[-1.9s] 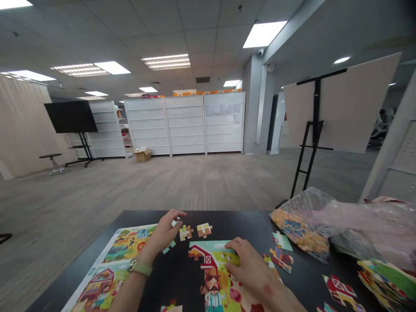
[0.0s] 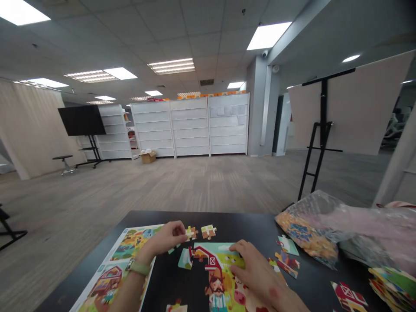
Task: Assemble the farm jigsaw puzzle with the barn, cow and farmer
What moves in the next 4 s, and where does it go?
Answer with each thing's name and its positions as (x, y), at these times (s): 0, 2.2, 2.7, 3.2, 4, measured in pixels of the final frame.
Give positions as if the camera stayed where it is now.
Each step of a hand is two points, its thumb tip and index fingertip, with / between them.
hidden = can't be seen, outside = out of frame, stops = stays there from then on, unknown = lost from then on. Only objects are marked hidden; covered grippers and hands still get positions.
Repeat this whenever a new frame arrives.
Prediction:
red barn window puzzle piece: (350, 297) (350, 297) (350, 297) (350, 297) (322, 272)
right hand: (236, 268)/(229, 253) (299, 258)/(290, 249) (352, 292)/(337, 283) outside (322, 274)/(313, 260)

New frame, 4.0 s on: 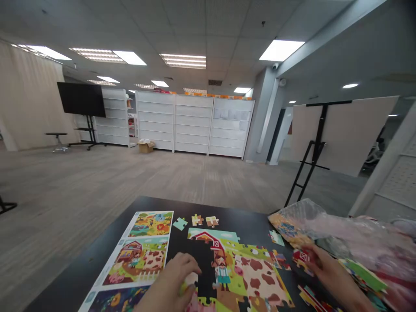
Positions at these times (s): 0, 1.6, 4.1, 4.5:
red barn window puzzle piece: (302, 259) (195, 242) (193, 248) (193, 248)
left hand: (187, 286)/(199, 275) (195, 273)/(198, 252) unknown
right hand: (302, 260)/(297, 250) (205, 238)/(198, 239) (215, 260)/(205, 259) (220, 257)/(208, 242)

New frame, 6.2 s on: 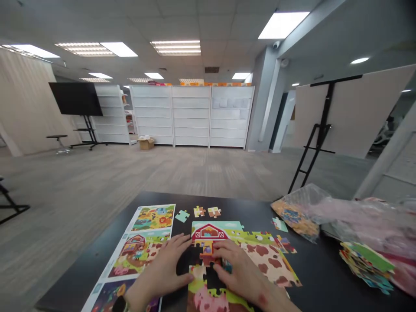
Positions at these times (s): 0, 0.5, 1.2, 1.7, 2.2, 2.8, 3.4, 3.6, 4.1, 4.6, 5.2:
red barn door puzzle section: (208, 253) (197, 253) (211, 251) stops
red and purple barn edge puzzle piece: (286, 245) (286, 245) (286, 245) (286, 245) (291, 251) (297, 258) (198, 248) (197, 251) (196, 249) (197, 249) (198, 246)
left hand: (188, 278)/(194, 242) (186, 281)/(196, 245) (194, 273)/(204, 244) (199, 272)/(210, 258) (189, 250)/(195, 239) (179, 253)/(187, 244) (180, 280)/(194, 251) (184, 280)/(197, 255) (186, 277)/(196, 261) (187, 281)/(199, 268) (192, 283)/(201, 267)
right hand: (218, 267)/(209, 262) (204, 264)/(196, 257) (223, 260)/(214, 258) (218, 264)/(209, 263) (266, 217)/(255, 210) (305, 264)/(302, 260) (196, 262)/(191, 260) (202, 260)/(195, 260) (209, 266)/(195, 269) (204, 262)/(196, 261) (206, 259)/(199, 268)

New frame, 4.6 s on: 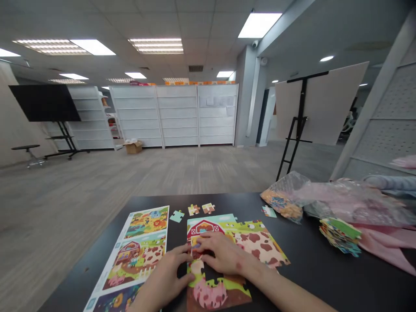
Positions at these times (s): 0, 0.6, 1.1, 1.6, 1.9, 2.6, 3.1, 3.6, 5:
plain mint green puzzle piece: (177, 216) (177, 216) (178, 216) (184, 211) (195, 220) (206, 264) (259, 253) (279, 264) (322, 260)
left hand: (187, 277)/(198, 263) (192, 278)/(199, 262) (197, 280)/(200, 266) (201, 281)/(201, 265) (195, 271)/(197, 263) (193, 280)/(200, 260) (195, 278)/(198, 260) stops
right hand: (202, 256)/(194, 257) (203, 253)/(197, 262) (183, 215)/(184, 208) (184, 212)/(182, 207) (206, 219)/(197, 213) (215, 274)/(209, 279) (262, 267)/(256, 257) (280, 270)/(272, 263) (259, 293)/(251, 282)

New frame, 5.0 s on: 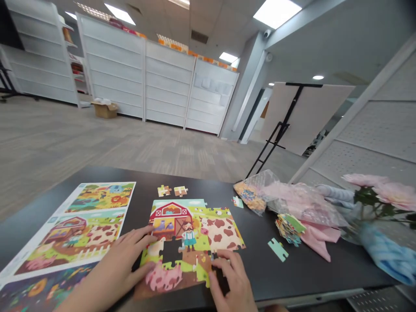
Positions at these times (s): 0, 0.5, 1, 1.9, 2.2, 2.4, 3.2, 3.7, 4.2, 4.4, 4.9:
plain mint green puzzle piece: (278, 250) (278, 250) (278, 250) (271, 274) (259, 270) (247, 267) (239, 266) (241, 265) (208, 268) stops
green and brown puzzle piece: (203, 268) (175, 254) (172, 252) (175, 254) (175, 254) (175, 254) (175, 254) (175, 254) hidden hidden hidden
left hand: (151, 259)/(159, 240) (147, 261)/(160, 241) (148, 261)/(161, 251) (174, 276)/(181, 258) (177, 275)/(187, 259) (178, 273)/(187, 259) (173, 272)/(183, 250) stops
right hand: (213, 274)/(208, 265) (180, 271)/(172, 260) (188, 258)/(176, 241) (272, 284)/(266, 263) (262, 281)/(254, 264) (255, 276)/(244, 260) (244, 274)/(231, 268) (249, 277)/(243, 269) (220, 278)/(211, 273) (221, 276)/(214, 277) (222, 279)/(215, 282)

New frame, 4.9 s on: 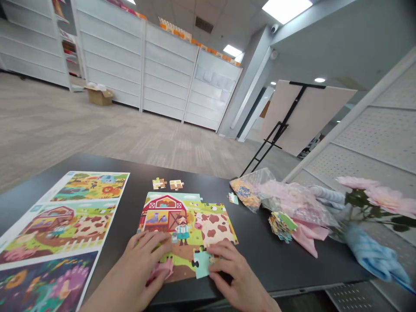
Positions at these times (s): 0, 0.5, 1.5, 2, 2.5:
plain mint green puzzle piece: (202, 263) (246, 231) (254, 231) stops
pale sky and cloud puzzle piece: (233, 198) (233, 198) (237, 199) (225, 226) (200, 271)
right hand: (216, 274)/(208, 276) (249, 239)/(246, 237) (240, 199)/(235, 194) (232, 228)/(226, 220) (206, 292)/(194, 281)

